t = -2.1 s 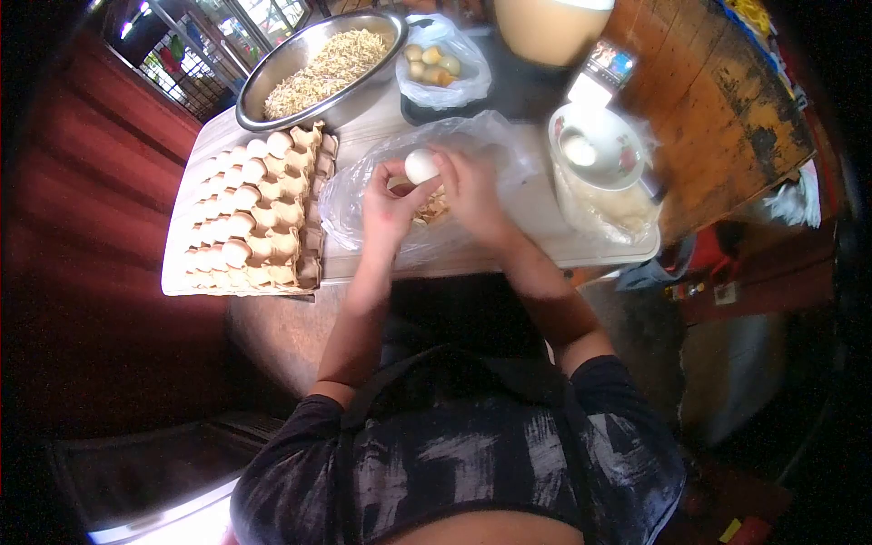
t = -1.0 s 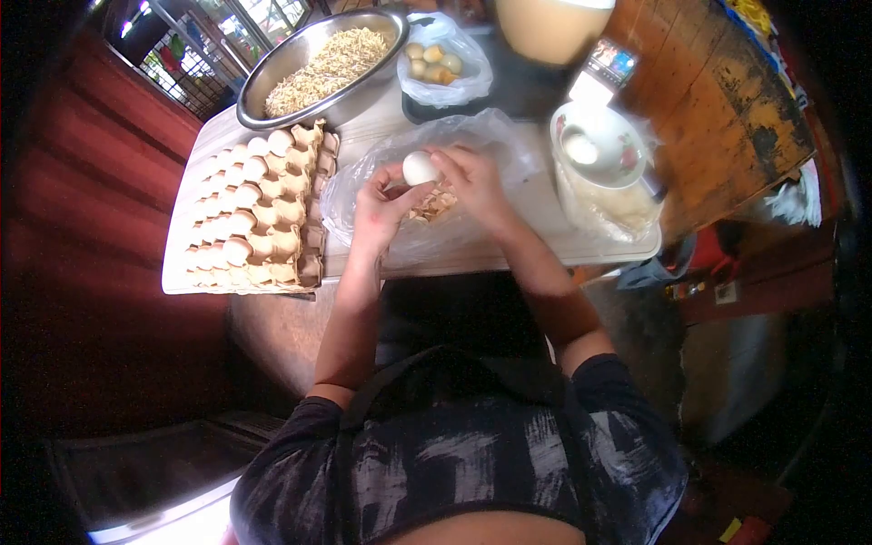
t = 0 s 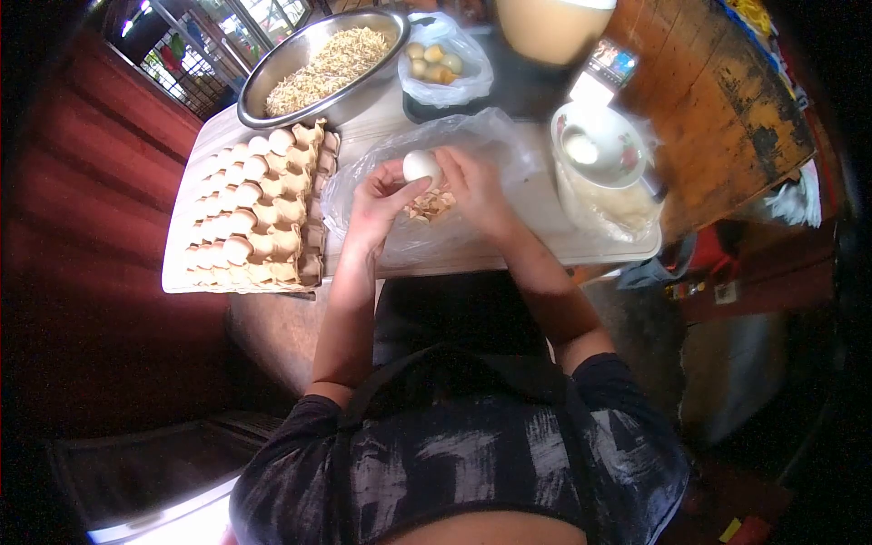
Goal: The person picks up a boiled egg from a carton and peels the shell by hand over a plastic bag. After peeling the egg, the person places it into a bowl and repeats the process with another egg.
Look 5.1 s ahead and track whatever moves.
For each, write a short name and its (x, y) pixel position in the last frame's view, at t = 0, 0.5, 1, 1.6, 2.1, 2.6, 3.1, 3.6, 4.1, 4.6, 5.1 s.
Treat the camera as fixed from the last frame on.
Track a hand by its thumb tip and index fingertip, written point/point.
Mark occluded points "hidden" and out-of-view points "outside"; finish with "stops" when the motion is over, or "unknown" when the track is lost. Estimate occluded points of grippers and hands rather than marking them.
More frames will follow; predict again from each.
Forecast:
white boiled egg: (421, 169) (424, 169) (424, 169) (417, 169) (399, 166) (387, 162) (412, 165) (416, 175) stops
left hand: (424, 179)/(418, 163) (427, 180)/(421, 165) (426, 180)/(421, 162) (419, 179)/(410, 158) (409, 171)/(406, 157) (385, 172)/(384, 152) (419, 174)/(413, 158) (408, 164)/(410, 163) (412, 176)/(409, 153) (419, 170)/(415, 156) (421, 172)/(418, 157)

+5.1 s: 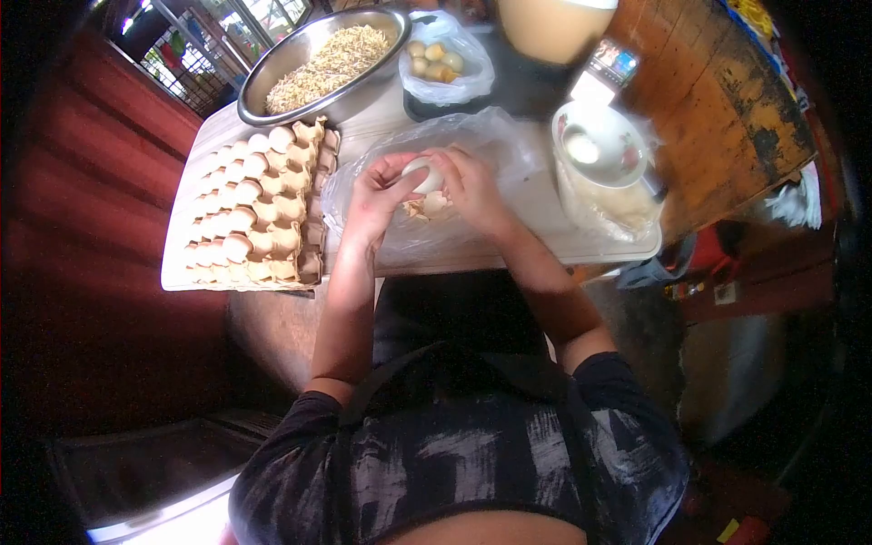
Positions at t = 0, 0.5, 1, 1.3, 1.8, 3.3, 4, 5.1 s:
white boiled egg: (422, 174) (423, 173) (425, 166) (420, 168) (406, 160) (416, 169) stops
left hand: (422, 170)/(418, 156) (421, 171)/(419, 156) (413, 164)/(416, 147) (406, 168)/(412, 153) (418, 170)/(399, 137) (411, 165)/(407, 147) (419, 167)/(413, 149) (404, 157)/(409, 139)
right hand: (438, 156)/(429, 155) (443, 147)/(432, 152) (464, 132)/(445, 140) (467, 129)/(447, 138) (442, 143)/(440, 139) (437, 153)/(437, 148) (444, 149)/(440, 146) (445, 146)/(441, 149)

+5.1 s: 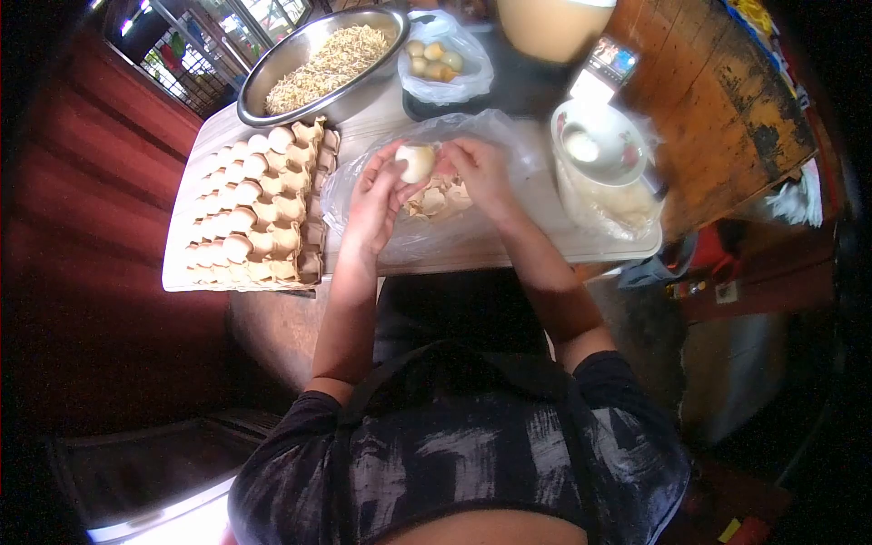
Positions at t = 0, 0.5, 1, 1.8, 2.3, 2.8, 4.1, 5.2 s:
white boiled egg: (414, 162) (404, 162) (409, 160) (410, 174) (394, 179) (394, 100) (427, 56) (427, 56)
brown boiled egg: (236, 247) (236, 247) (236, 247) (236, 247) (236, 247) (236, 247) (234, 246) (429, 171)
left hand: (403, 156)/(408, 139) (376, 151)/(415, 157) (385, 147)/(422, 160) (392, 155)/(420, 174) (371, 169)/(404, 178) (395, 113)/(389, 77) (247, 243)/(222, 229) (417, 157)/(431, 164)
right hand: (444, 145)/(440, 148) (430, 164)/(434, 142) (430, 165)/(433, 144) (442, 159)/(446, 151) (452, 149)/(455, 141) (427, 174)/(420, 157) (443, 159)/(439, 153) (419, 189)/(414, 144)

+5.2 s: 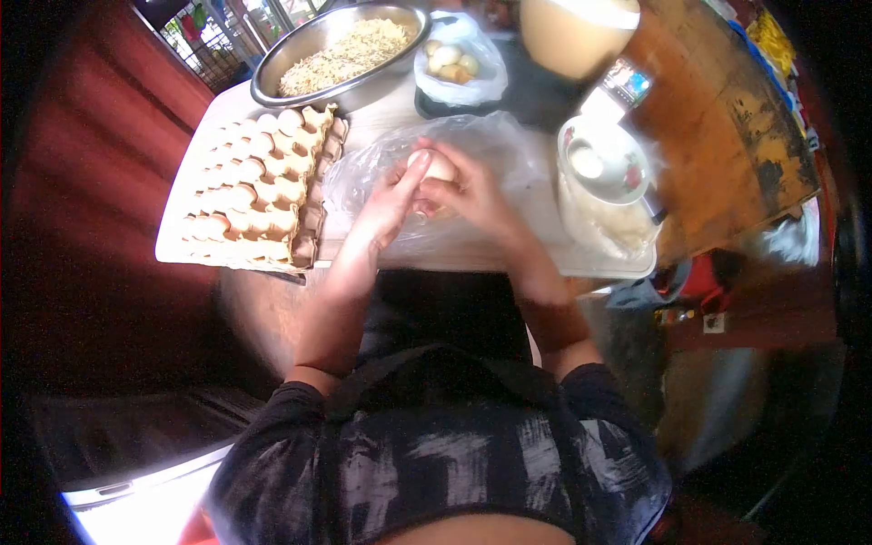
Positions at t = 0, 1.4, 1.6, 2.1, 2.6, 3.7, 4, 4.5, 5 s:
brown boiled egg: (435, 168) (374, 159) (383, 196) (400, 178) (423, 175) (411, 169) (406, 169) (415, 179) (419, 176)
left hand: (423, 153)/(437, 163) (399, 160)/(380, 140) (395, 203)/(376, 184) (404, 173)/(404, 164) (412, 149)/(427, 164) (416, 146)/(425, 163) (415, 148)/(419, 157) (406, 149)/(420, 159) (406, 151)/(416, 158)
right hand: (422, 185)/(422, 141) (424, 172)/(428, 132) (429, 167)/(429, 141) (417, 189)/(414, 145) (414, 187)/(416, 141) (419, 179)/(416, 137) (419, 173)/(410, 138) (426, 169)/(417, 152) (438, 157)/(429, 145)

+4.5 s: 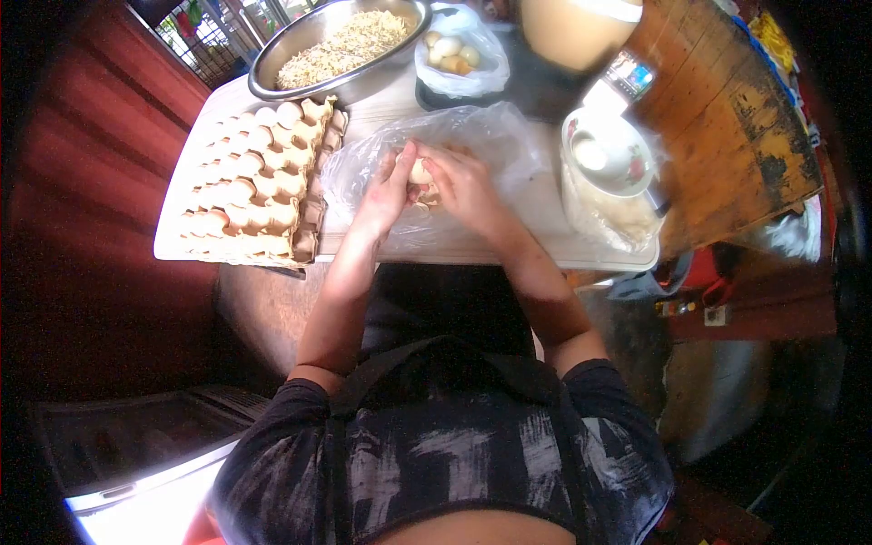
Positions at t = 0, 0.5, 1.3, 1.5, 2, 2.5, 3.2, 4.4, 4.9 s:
brown boiled egg: (418, 170) (421, 168) (397, 158) (386, 153) (392, 168) (392, 168) hidden hidden hidden
brown boiled egg: (213, 221) (213, 221) (213, 221) (213, 221) (212, 219) (211, 217) (401, 166) (419, 156) (411, 160)
left hand: (409, 140)/(422, 150) (409, 142)/(418, 150) (390, 140)/(399, 136) (394, 146)/(384, 128) (253, 166)/(236, 160) (224, 212)/(197, 206) (412, 172)/(406, 151) (430, 154)/(436, 153) (416, 155)/(425, 155)
right hand: (429, 160)/(420, 143) (442, 149)/(432, 136) (437, 151)/(441, 127) (438, 150)/(442, 129) (443, 144)/(446, 144) (454, 146)/(450, 129) (416, 188)/(415, 135) (439, 153)/(425, 126) (440, 151)/(430, 140)

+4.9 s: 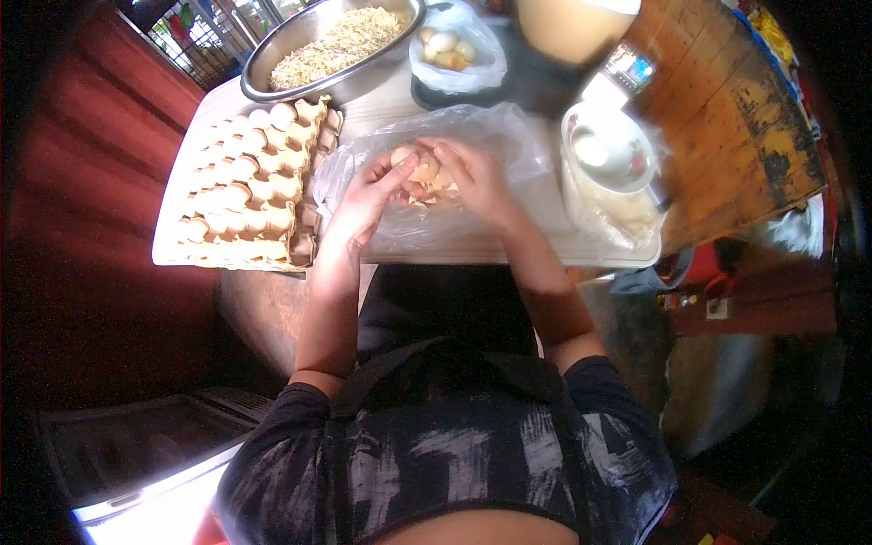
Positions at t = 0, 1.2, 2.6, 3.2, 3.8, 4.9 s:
brown boiled egg: (407, 161) (422, 160) (434, 153) (430, 145) (432, 152) (407, 151)
left hand: (413, 156)/(422, 155) (410, 148)/(423, 145) (427, 156)/(424, 139) (444, 157)/(419, 133) (443, 170)/(420, 147) (379, 149)/(400, 141)
right hand: (437, 150)/(426, 139) (444, 143)/(440, 140) (461, 127)/(454, 125) (445, 134)/(438, 134) (455, 138)/(454, 134) (459, 129)/(454, 117)

